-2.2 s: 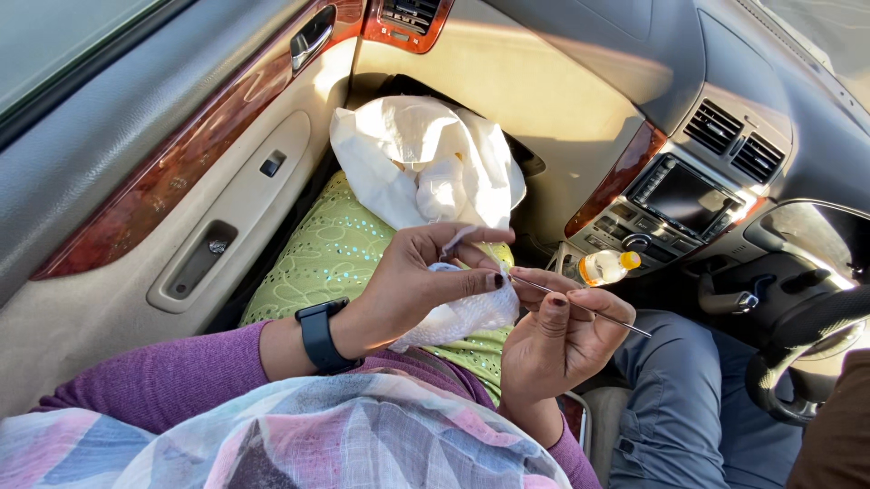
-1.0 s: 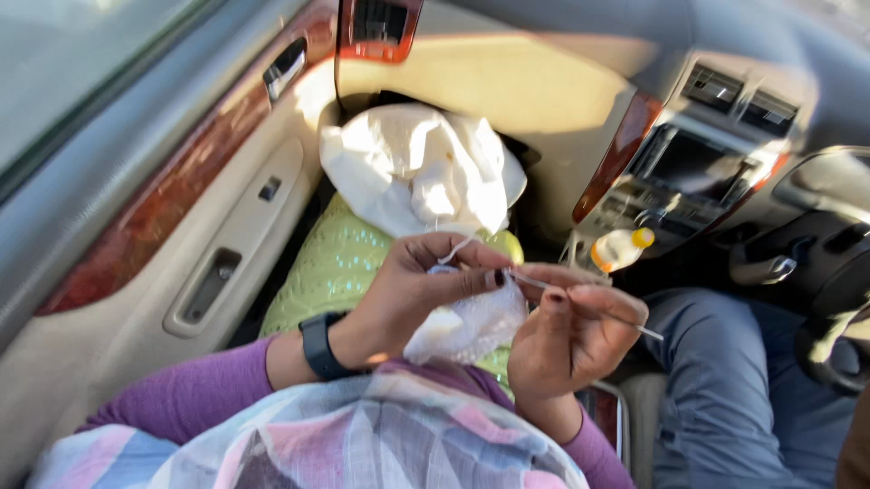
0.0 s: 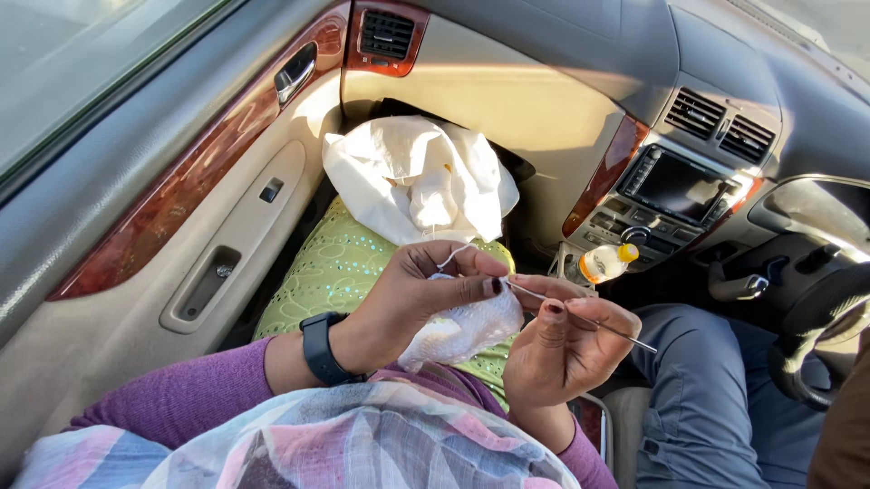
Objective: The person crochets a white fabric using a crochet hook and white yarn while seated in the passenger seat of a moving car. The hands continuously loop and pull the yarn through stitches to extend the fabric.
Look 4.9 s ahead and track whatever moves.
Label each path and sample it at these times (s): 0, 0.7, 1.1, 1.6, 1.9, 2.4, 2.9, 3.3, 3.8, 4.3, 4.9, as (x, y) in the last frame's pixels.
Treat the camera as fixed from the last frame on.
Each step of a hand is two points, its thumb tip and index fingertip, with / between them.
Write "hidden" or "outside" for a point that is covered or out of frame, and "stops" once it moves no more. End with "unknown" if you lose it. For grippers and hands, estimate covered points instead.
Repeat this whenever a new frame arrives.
thin metal crochet hook: (580, 315) (585, 313) (582, 310) (546, 316) (526, 319) (532, 314) (591, 307) (568, 310) (565, 319) (556, 313) (541, 283)
white crocheted fabric: (465, 327) (466, 328) (455, 316) (442, 298) (445, 292) (451, 308) (453, 309) (449, 309) (456, 317) (472, 312) (459, 311)
left hand: (494, 288)/(500, 272) (498, 285)/(503, 270) (486, 281)/(491, 265) (481, 276)/(487, 271) (480, 281)/(493, 273) (485, 291)/(494, 276) (481, 273)/(492, 255) (482, 277)/(489, 262) (491, 281)/(500, 263) (519, 289)/(510, 225) (437, 212)/(464, 207)
right hand: (557, 305)/(582, 308) (562, 305)/(586, 307) (561, 300)/(581, 299) (503, 277)/(497, 267) (505, 281)/(500, 276) (509, 280)/(507, 285) (583, 301)/(540, 275) (557, 303)/(536, 294) (555, 316)/(543, 303) (530, 288)/(526, 274) (527, 282)/(538, 284)

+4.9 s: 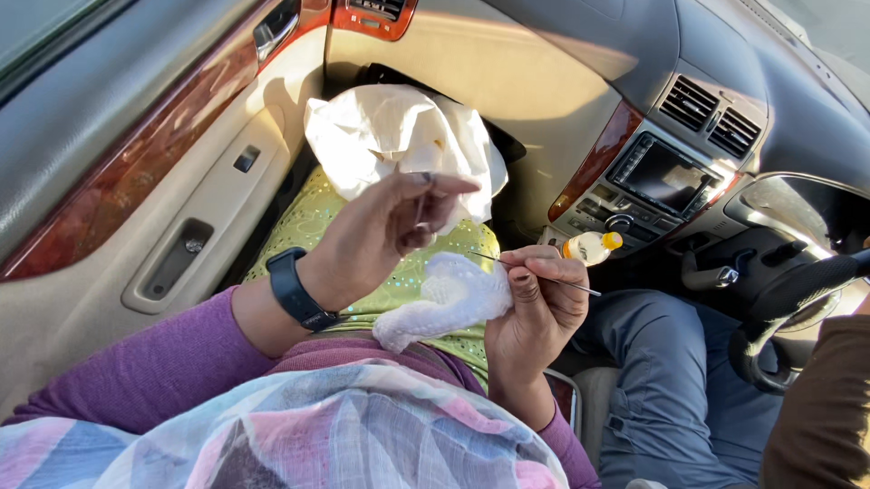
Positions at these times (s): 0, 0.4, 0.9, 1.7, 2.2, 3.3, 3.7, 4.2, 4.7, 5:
thin metal crochet hook: (536, 273) (525, 287) (576, 277) (541, 290) (565, 284) (584, 289) (546, 307) (565, 275) (567, 268) (549, 280)
white crocheted fabric: (451, 299) (464, 310) (466, 320) (472, 310) (479, 309) (465, 308) (469, 319) (471, 306) stops
left hand: (434, 196)/(461, 191) (499, 275)/(479, 173) (503, 280)/(504, 208) (514, 282)/(511, 202) (507, 273)/(512, 208) (487, 269)/(497, 208) (506, 289)/(514, 231) (503, 285)/(494, 187) (506, 275)/(508, 209) (496, 275)/(502, 205)
right hand: (523, 272)/(532, 274) (513, 264)/(520, 283) (576, 278)/(575, 278) (524, 278)/(541, 293) (546, 274)/(563, 280) (572, 292)/(583, 290) (523, 288)/(544, 310) (551, 275)/(570, 279) (575, 270)/(576, 269) (524, 267)/(547, 287)

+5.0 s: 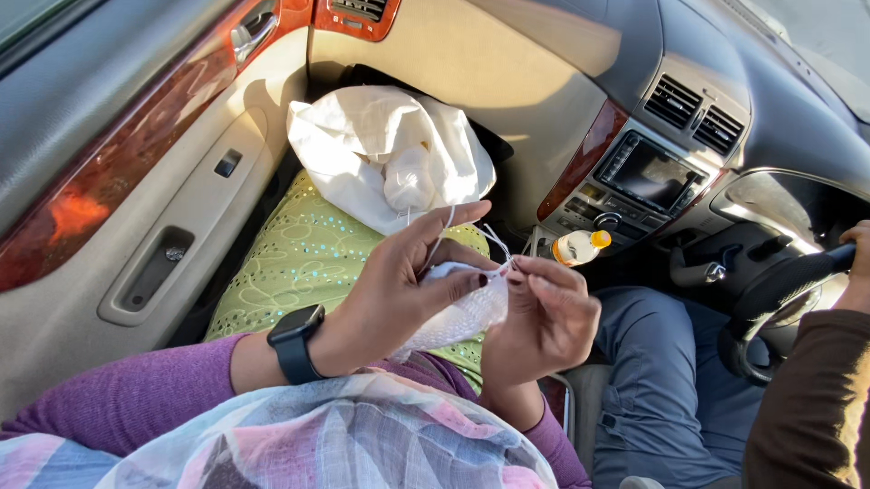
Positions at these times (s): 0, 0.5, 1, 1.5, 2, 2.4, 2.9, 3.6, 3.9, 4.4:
thin metal crochet hook: (536, 283) (572, 333) (567, 282) (537, 299) (569, 270) (548, 306) (522, 274) (530, 322) (589, 291) (549, 294)
white crocheted fabric: (459, 312) (465, 331) (459, 316) (465, 319) (460, 314) (452, 317) (456, 314) (457, 333) (468, 323) (456, 324)
left hand: (483, 278)/(488, 207) (488, 292)/(481, 206) (477, 277)/(477, 194) (494, 289)/(501, 217) (496, 267)/(496, 208) (492, 287)/(492, 207) (487, 285)/(489, 211) (501, 302)/(500, 199) (498, 284)/(491, 185) (497, 286)/(498, 203)
right hand: (511, 270)/(534, 290) (543, 315)/(571, 317) (553, 282)/(565, 286) (513, 278)/(523, 289) (567, 272)/(570, 271) (518, 290)/(546, 311) (508, 280)/(533, 305) (507, 315)/(525, 330) (577, 293)/(589, 292) (528, 286)/(556, 300)

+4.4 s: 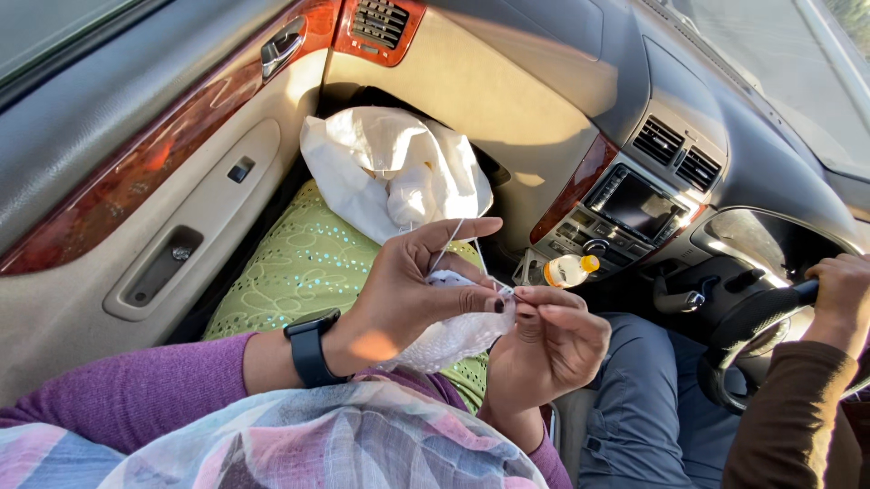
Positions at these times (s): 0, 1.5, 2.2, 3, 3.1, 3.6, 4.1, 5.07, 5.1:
thin metal crochet hook: (544, 311) (571, 328) (591, 328) (584, 327) (589, 329) (588, 340) (590, 338) (536, 325) (536, 328)
white crocheted fabric: (457, 336) (455, 316) (459, 331) (458, 330) (458, 333) (457, 345) (462, 339) stops
left hand: (497, 300)/(499, 225) (508, 300)/(510, 214) (509, 310)/(508, 217) stops
right hand: (524, 302)/(550, 317) (558, 318)/(579, 322) (593, 328)/(562, 316) (583, 328)/(553, 318) (590, 330)/(559, 319) (585, 343)/(556, 329) (587, 339)/(560, 325) (520, 308)/(525, 305) (520, 306)/(526, 306)

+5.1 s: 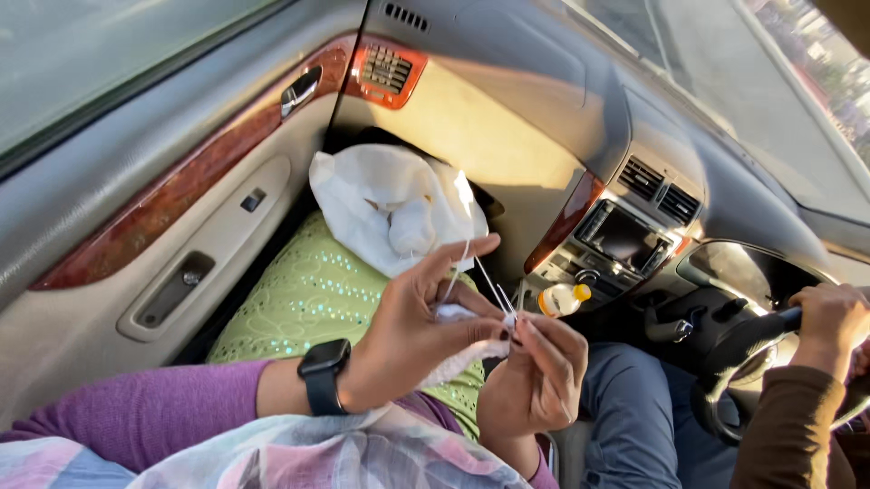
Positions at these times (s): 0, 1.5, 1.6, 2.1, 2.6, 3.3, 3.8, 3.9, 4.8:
thin metal crochet hook: (530, 345) (562, 323) (560, 318) (557, 324) (523, 326) (549, 323) (583, 352) (588, 348) (574, 329)
left hand: (504, 330)/(495, 238) (500, 329)/(502, 254) (502, 325)/(507, 257) (493, 315)/(493, 256) (490, 310)/(501, 250) (513, 333)/(510, 249) (510, 327)/(506, 247) (508, 326)/(503, 250) (498, 316)/(495, 256)
right hand: (516, 324)/(521, 324) (554, 323)/(563, 323) (562, 319)/(561, 317) (549, 322)/(561, 323) (512, 316)/(522, 339) (538, 324)/(551, 327) (574, 345)/(585, 348) (584, 342)/(589, 343) (569, 328)/(574, 326)

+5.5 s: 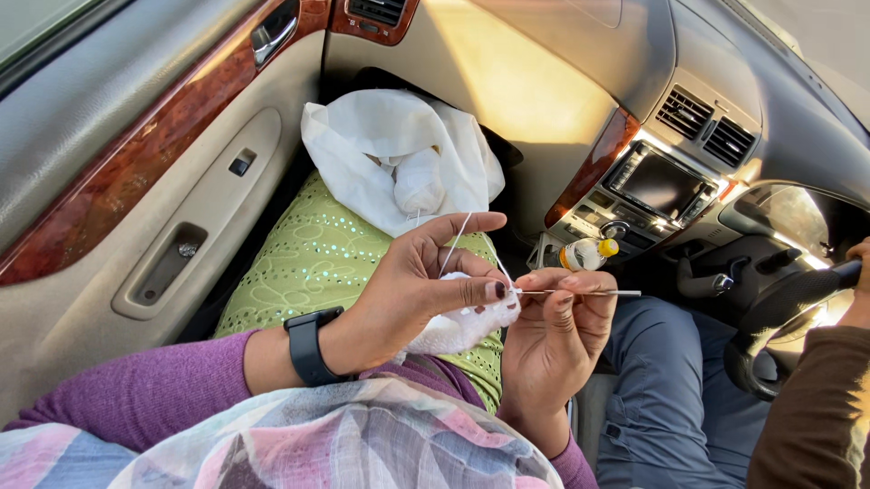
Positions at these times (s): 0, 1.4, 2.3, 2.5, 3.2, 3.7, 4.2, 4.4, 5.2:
thin metal crochet hook: (578, 292) (571, 328) (587, 332) (588, 331) (551, 307) (551, 305) (546, 297) (550, 283) (599, 300)
white crocheted fabric: (462, 325) (475, 349) (462, 333) (461, 332) (468, 330) (464, 334) (467, 327) (474, 330) (479, 328)
left hand: (500, 289)/(501, 222) (513, 319)/(529, 245) (492, 298)/(495, 285) (495, 299)/(501, 284) (440, 219)/(425, 225) (507, 305)/(489, 168) (500, 297)/(493, 185) (498, 295)/(498, 215) (492, 289)/(498, 215)
right hand: (561, 295)/(565, 291) (552, 310)/(573, 324) (566, 318)/(586, 324) (566, 317)/(588, 322) (538, 306)/(554, 309) (535, 303)/(550, 305) (532, 289)/(546, 306) (558, 296)/(575, 302) (580, 301)/(586, 297)

